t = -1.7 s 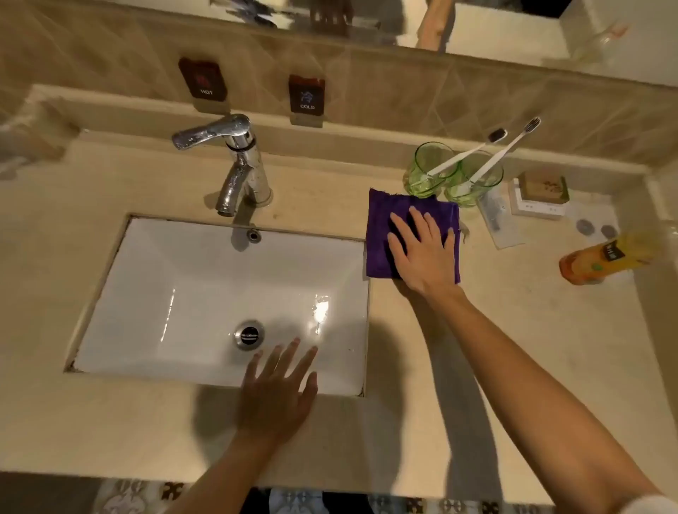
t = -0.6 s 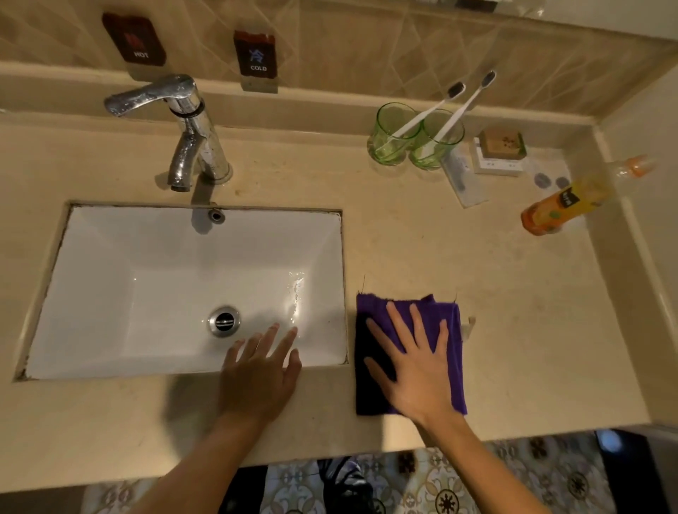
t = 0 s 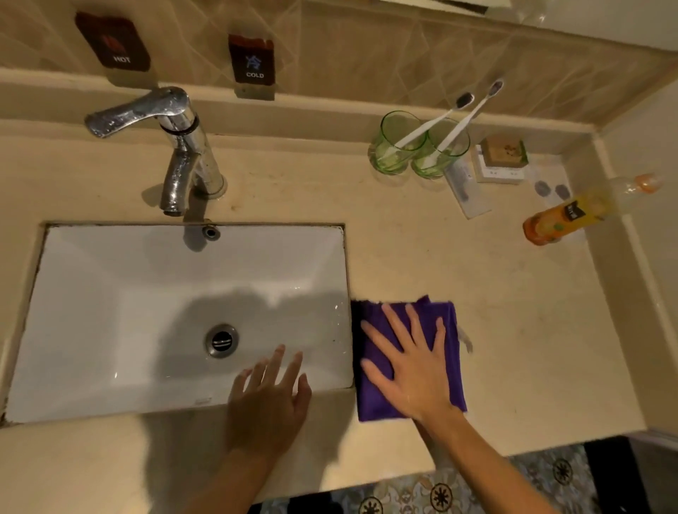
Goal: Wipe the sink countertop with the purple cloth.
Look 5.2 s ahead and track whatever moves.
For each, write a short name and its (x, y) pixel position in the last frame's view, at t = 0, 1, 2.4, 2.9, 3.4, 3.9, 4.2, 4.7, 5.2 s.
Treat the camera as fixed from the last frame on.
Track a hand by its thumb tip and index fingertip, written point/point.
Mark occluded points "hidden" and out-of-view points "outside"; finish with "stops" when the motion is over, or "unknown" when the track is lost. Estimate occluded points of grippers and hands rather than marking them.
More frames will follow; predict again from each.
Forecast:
purple cloth: (407, 359) (427, 434) (405, 338) (408, 424) (310, 451) (29, 484) (108, 486) (371, 443) (42, 499)
left hand: (302, 375)/(296, 365) (295, 383)/(289, 371) (295, 380)/(291, 373) (33, 435)/(51, 385) outside outside outside outside outside
right hand: (366, 362)/(367, 324) (387, 446)/(383, 403) (369, 338)/(368, 304) (372, 426)/(372, 381) (271, 450)/(284, 401) outside (40, 507)/(45, 452) (333, 439)/(346, 394) outside

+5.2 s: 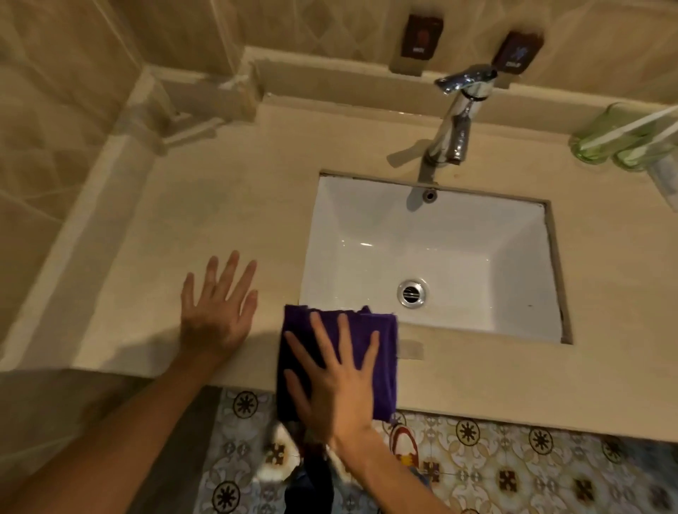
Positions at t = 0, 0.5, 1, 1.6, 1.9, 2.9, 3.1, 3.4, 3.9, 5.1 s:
purple cloth: (338, 364) (267, 325) (293, 145) (254, 290) (255, 335) (297, 131) (299, 134) (364, 144) (322, 141) (447, 180)
left hand: (250, 295)/(247, 266) (209, 237)/(214, 211) (210, 237)/(215, 209) (210, 236)/(215, 211) (210, 237)/(216, 212) (229, 186)/(224, 176) (248, 174)/(239, 154) (250, 175)/(241, 156) (253, 176)/(241, 157) (283, 158)/(279, 146)
right hand: (293, 370)/(295, 334) (227, 318)/(235, 284) (261, 133)/(272, 114) (217, 292)/(224, 258) (219, 328)/(223, 292) (264, 121)/(273, 101) (265, 124)/(271, 103) (333, 141)/(336, 120) (286, 136)/(288, 116) (444, 190)/(434, 174)

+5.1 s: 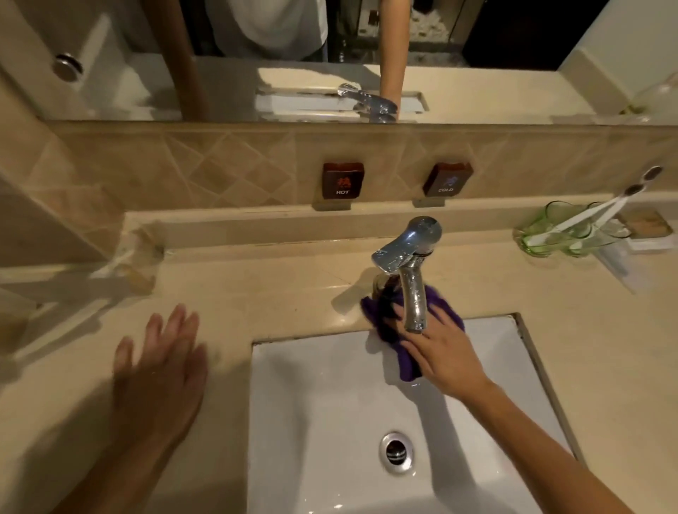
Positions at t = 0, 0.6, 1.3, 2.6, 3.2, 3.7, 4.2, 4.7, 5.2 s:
purple cloth: (408, 321) (467, 281) (491, 272) (482, 267) (598, 397) (602, 394) (581, 354) (609, 406) (573, 337)
left hand: (196, 349)/(190, 321) (278, 302)/(275, 274) (282, 298)/(277, 275) (280, 295)/(276, 272) (281, 297)/(279, 270) (275, 297)/(280, 273) (263, 297)/(265, 271) (269, 299)/(274, 276) (269, 295)/(266, 271)
right hand: (407, 335)/(390, 314) (434, 271)/(430, 246) (466, 260)/(459, 238) (465, 264)/(452, 243) (574, 391)/(564, 355) (569, 389)/(557, 353) (555, 351)/(543, 319) (581, 404)/(563, 367) (549, 337)/(535, 306)

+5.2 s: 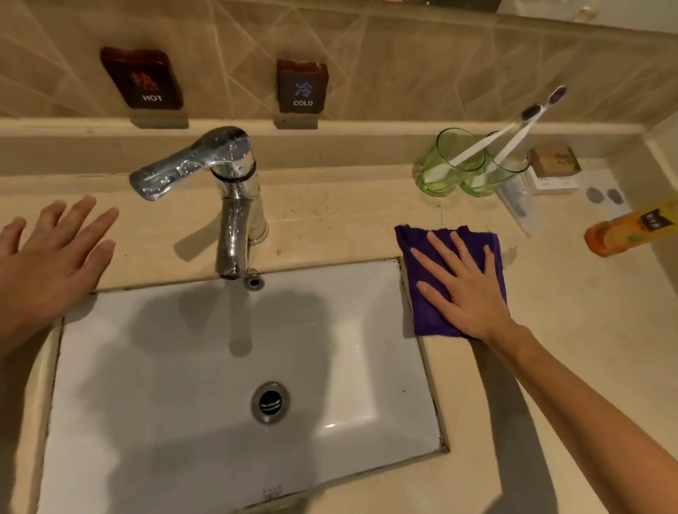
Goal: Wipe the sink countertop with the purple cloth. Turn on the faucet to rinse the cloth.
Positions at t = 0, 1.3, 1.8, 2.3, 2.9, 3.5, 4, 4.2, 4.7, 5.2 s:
purple cloth: (453, 282) (489, 375) stops
chrome faucet lever handle: (191, 161) (191, 161) (214, 153) (202, 152) (184, 151) (206, 146) stops
left hand: (98, 239)/(105, 211) (65, 388)/(66, 340) (61, 386)/(62, 339) (60, 386)/(68, 341) outside/(18, 338) outside outside outside outside/(294, 464) (431, 414)/(414, 391)
right hand: (424, 282)/(418, 249) (151, 196)/(154, 132) (128, 183)/(129, 148) (125, 141)/(128, 108) (74, 127)/(124, 141) outside/(46, 427) outside/(140, 481) outside/(214, 479) outside/(457, 420) (533, 404)/(548, 356)

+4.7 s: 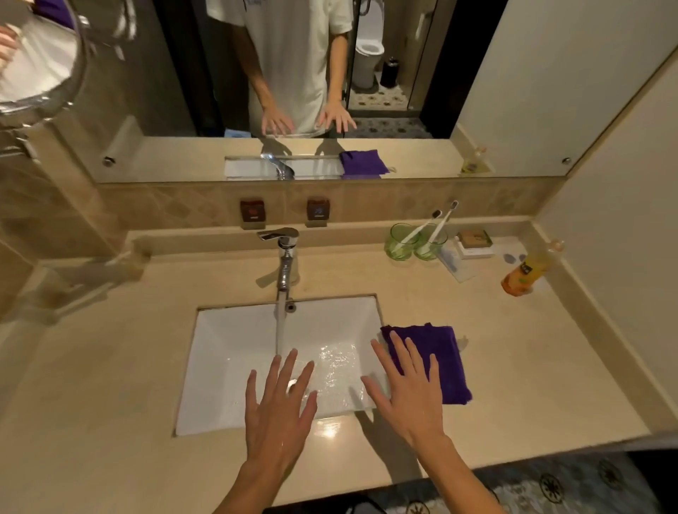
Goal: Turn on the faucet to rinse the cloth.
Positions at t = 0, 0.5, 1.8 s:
purple cloth: (428, 364) (428, 364) (383, 354)
left hand: (311, 396)/(308, 368) (382, 364)/(375, 356) (370, 353)/(369, 333)
right hand: (368, 375)/(379, 341) (436, 357)/(450, 337) (395, 347)/(395, 338)

